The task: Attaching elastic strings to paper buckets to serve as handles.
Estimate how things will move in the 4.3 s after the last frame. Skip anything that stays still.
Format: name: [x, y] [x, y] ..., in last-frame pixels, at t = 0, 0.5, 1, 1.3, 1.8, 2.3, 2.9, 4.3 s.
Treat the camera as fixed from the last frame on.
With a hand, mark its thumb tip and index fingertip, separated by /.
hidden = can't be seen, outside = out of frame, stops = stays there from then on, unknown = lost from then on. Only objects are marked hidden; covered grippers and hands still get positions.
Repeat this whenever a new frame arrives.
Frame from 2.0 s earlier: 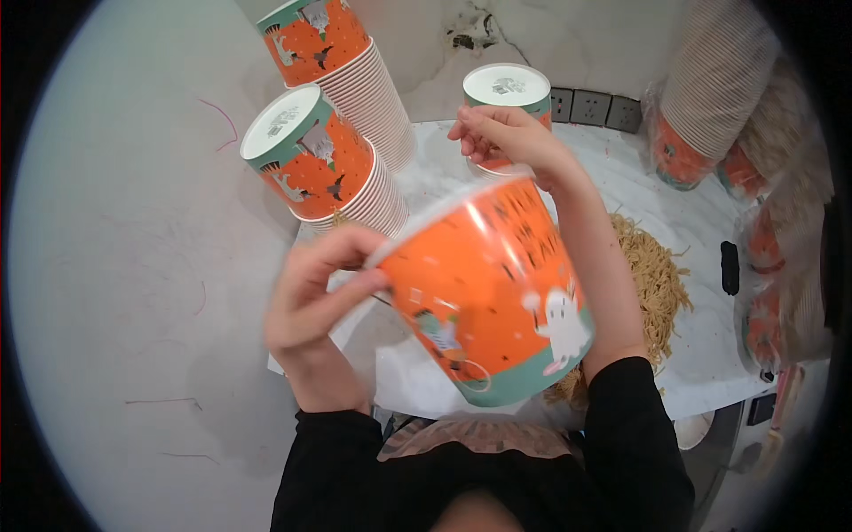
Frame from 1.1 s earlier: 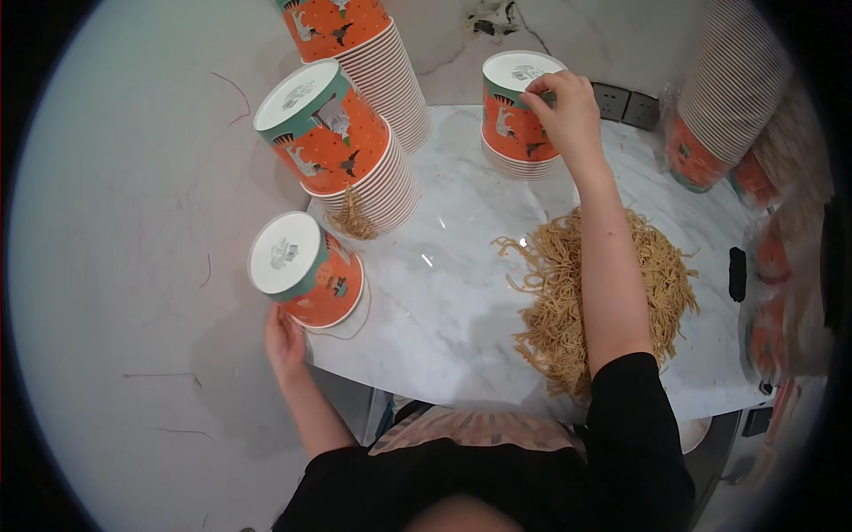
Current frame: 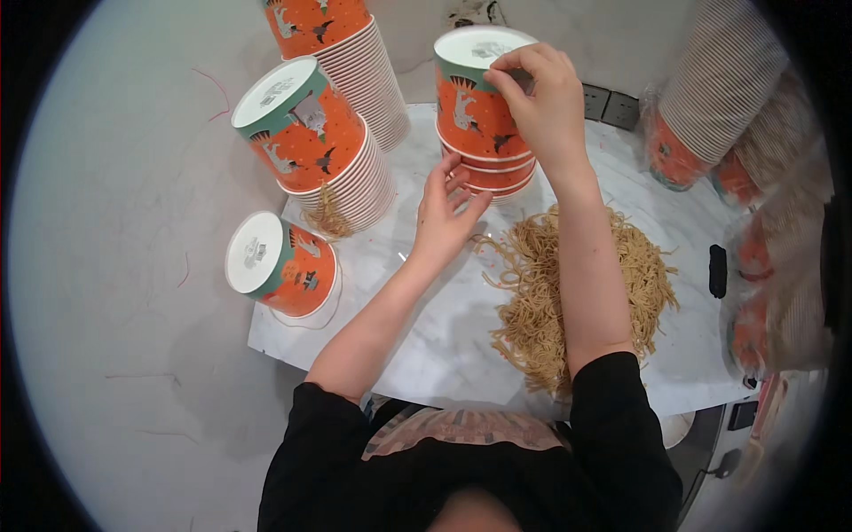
orange paper bucket: [485, 96] [507, 59] [427, 114] [417, 187] [434, 253] [419, 257] [413, 296] [420, 266]
tan elastic string: hidden hidden hidden hidden hidden [536, 282] [368, 246] [417, 245]
left hand: [488, 194]/[455, 154] [486, 187]/[456, 136] [356, 174]/[341, 142] [333, 210]/[315, 182] [372, 246]/[358, 217] [369, 258]/[372, 233] [369, 266]/[382, 259] [388, 258]/[398, 229]
right hand: [492, 75]/[502, 71] [588, 41]/[595, 39] [568, 122]/[566, 75] [570, 203]/[580, 202] [563, 320]/[564, 312] [545, 290]/[548, 282] [382, 244]/[391, 230] [431, 229]/[434, 226]

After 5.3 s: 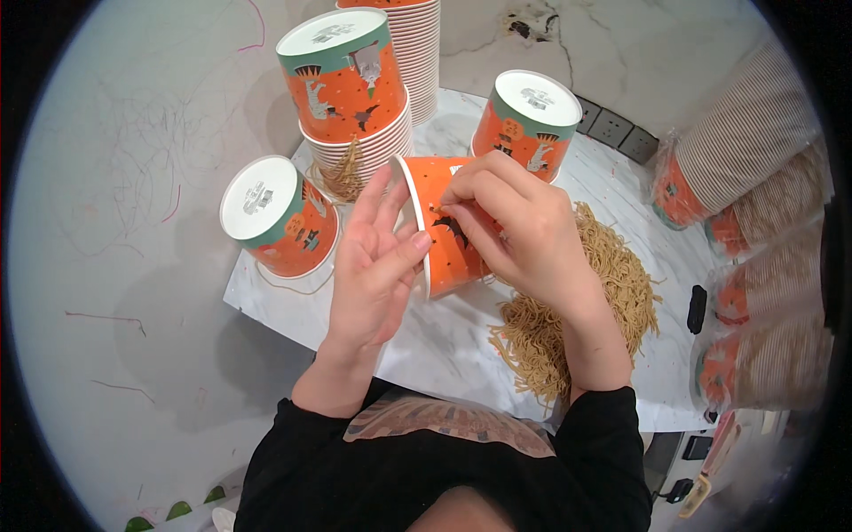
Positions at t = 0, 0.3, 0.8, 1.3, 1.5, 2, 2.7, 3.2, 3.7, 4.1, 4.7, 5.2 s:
orange paper bucket: [450, 226] [445, 224] [426, 230] [422, 243] [427, 239] [442, 273] [479, 324] [472, 327] [480, 327] [479, 322] [493, 333] [490, 322]
tan elastic string: [442, 210] [439, 210] [434, 214] [435, 220] [430, 221] [441, 225] [458, 231] [452, 232] [463, 223] [458, 225] [444, 214] [444, 218]
left hand: [426, 237]/[392, 168] [428, 235]/[395, 166] [416, 221]/[433, 197] [428, 234]/[435, 218] [427, 231]/[433, 215] [421, 214]/[421, 209] [459, 242]/[454, 219] [432, 230]/[444, 229] [436, 229]/[445, 234] [427, 224]/[436, 230] [442, 237]/[450, 240] [456, 248]/[442, 228]
right hand: [457, 210]/[466, 201] [455, 210]/[466, 202] [451, 217]/[457, 206] [451, 221]/[454, 211] [454, 225]/[453, 211] [457, 226]/[455, 221] [456, 211]/[457, 212] [482, 236]/[493, 229] [512, 219]/[492, 217] [521, 240]/[497, 226] [472, 224]/[458, 217] [466, 229]/[461, 219]

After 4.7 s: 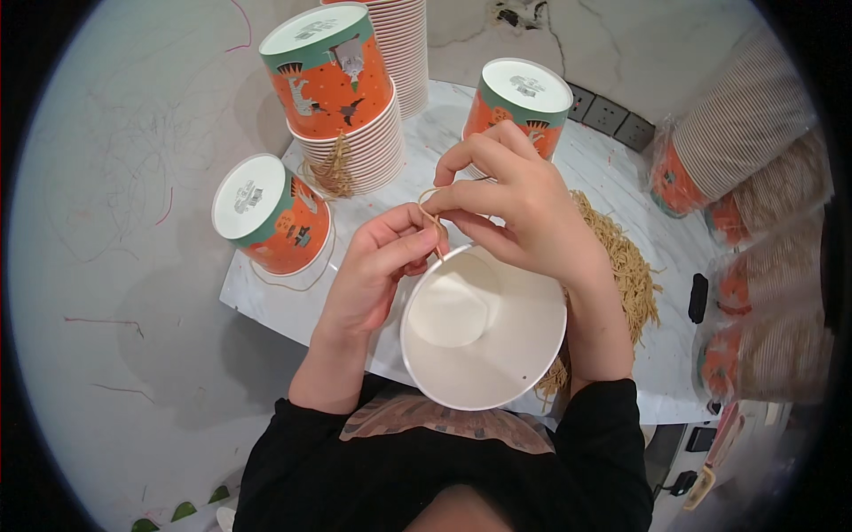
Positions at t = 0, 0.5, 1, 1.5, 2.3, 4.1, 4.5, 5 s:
orange paper bucket: [483, 326] [481, 315] [462, 296] [463, 295] [465, 286] [464, 294] [464, 301] [459, 300]
tan elastic string: [430, 206] [431, 209] [423, 218] [423, 215] [420, 213] [420, 220] [417, 217] [411, 217]
left hand: [429, 229]/[438, 232] [444, 240]/[430, 220] [416, 238]/[426, 182] [411, 227]/[420, 192] [400, 213]/[397, 203] [414, 229]/[419, 212] [412, 225]/[413, 213] [414, 228]/[410, 225]
right hand: [459, 215]/[443, 208] [453, 220]/[447, 210] [447, 220]/[444, 210] [442, 215]/[438, 203] [451, 201]/[453, 196] [437, 210]/[437, 205] [430, 214]/[437, 206] [433, 219]/[437, 211]

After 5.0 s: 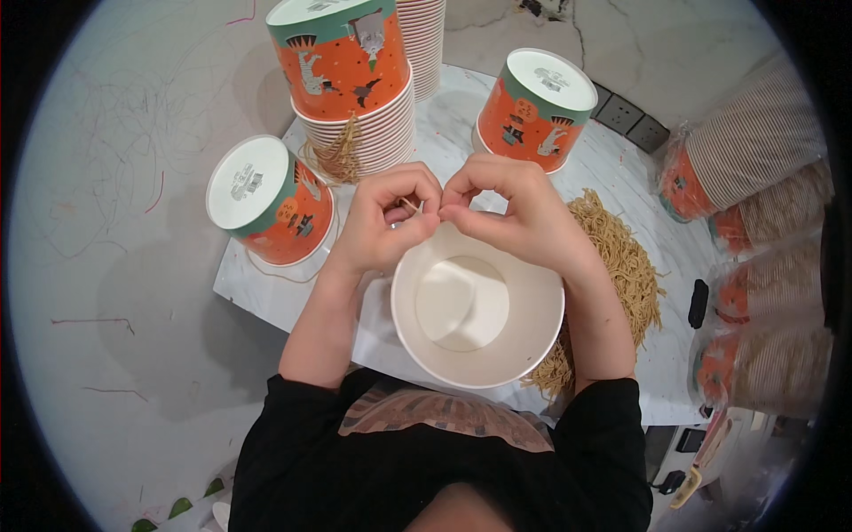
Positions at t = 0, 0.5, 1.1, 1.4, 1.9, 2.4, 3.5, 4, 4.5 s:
orange paper bucket: [477, 302] [476, 301] [475, 290] [474, 288] [473, 287] [471, 290] stops
tan elastic string: [429, 211] [439, 208] [448, 198] [444, 201] [451, 202] [456, 199] [442, 197] [434, 196] [433, 199]
left hand: [431, 223]/[426, 219] [430, 193]/[440, 201] [441, 203]/[444, 198] [445, 210]/[444, 203] [440, 195]/[445, 194] [445, 203]/[453, 185] [434, 189]/[440, 186] [418, 185]/[423, 178] [431, 209]/[440, 192]
right hand: [454, 215]/[457, 207] [457, 211]/[468, 203] [470, 197]/[464, 187] [467, 206]/[465, 197] [469, 202]/[476, 197] [473, 200]/[477, 195] [447, 212]/[466, 201] [456, 213]/[466, 206] [458, 216]/[471, 208]

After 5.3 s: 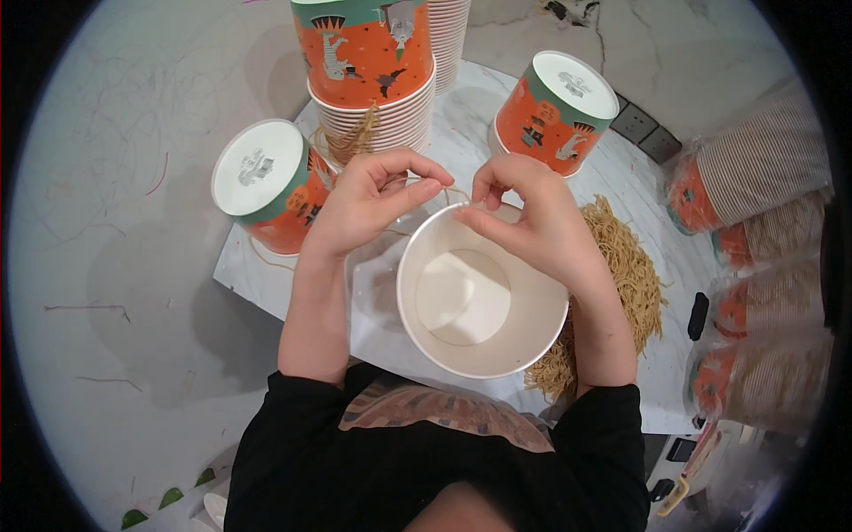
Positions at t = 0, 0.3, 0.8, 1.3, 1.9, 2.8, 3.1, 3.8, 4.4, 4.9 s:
orange paper bucket: [482, 290] [483, 295] [481, 294] [482, 293] [481, 293] [492, 318] [493, 325] [489, 316] [472, 325] [468, 326]
tan elastic string: [454, 192] [459, 195] [456, 192] [460, 186] [460, 200] [467, 204] [475, 214] [456, 194] [449, 205] [481, 199]
left hand: [433, 191]/[439, 183] [453, 199]/[458, 171] [444, 198]/[440, 191] [437, 167]/[446, 177] [458, 184]/[453, 195] [459, 166]/[457, 182] [472, 173]/[477, 189] [439, 151]/[439, 166] [452, 162]/[445, 173] [483, 193]/[471, 190]
right hand: [472, 217]/[491, 209] [473, 209]/[483, 197] [476, 199]/[480, 194] [486, 202]/[488, 198] [481, 207]/[485, 204] [479, 201]/[481, 196] [474, 196]/[478, 202] [478, 223]/[477, 222] [456, 223]/[448, 235] [531, 131]/[491, 129]

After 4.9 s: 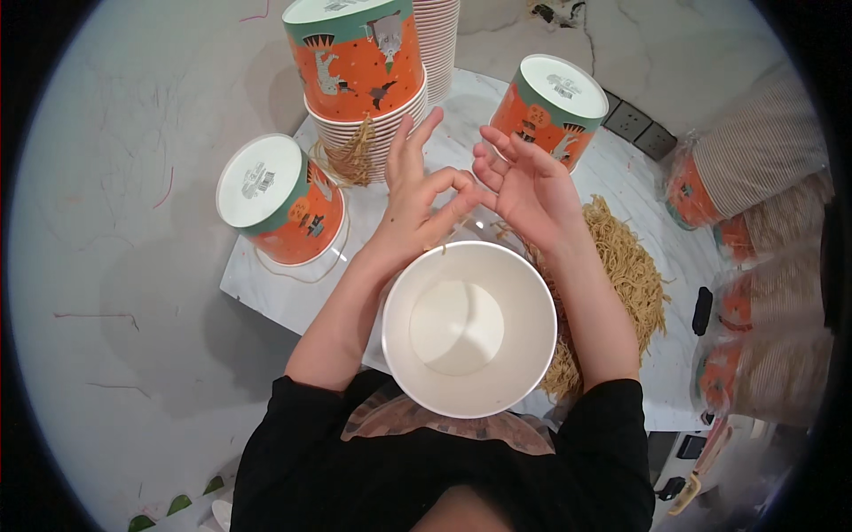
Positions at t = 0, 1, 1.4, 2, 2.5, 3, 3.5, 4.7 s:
orange paper bucket: [469, 329] [470, 327] [466, 315] [471, 312] [473, 306] [472, 256] [457, 250] [474, 299]
tan elastic string: [477, 203] [525, 173] [537, 176] [474, 202] [524, 191] [487, 260] [468, 257] [479, 256]
left hand: [478, 198]/[467, 196] [479, 205]/[462, 201] [466, 215]/[454, 210] [454, 198]/[459, 206] [458, 406]/[493, 366] [451, 295]/[451, 225] [457, 293]/[456, 229] [437, 258]/[438, 249]
right hand: [522, 135]/[484, 135] [647, 120]/[626, 88] [618, 147]/[602, 115] [488, 216]/[480, 197] [554, 189]/[557, 177] [515, 266]/[517, 254] [490, 274]/[497, 254] [507, 266]/[516, 252]

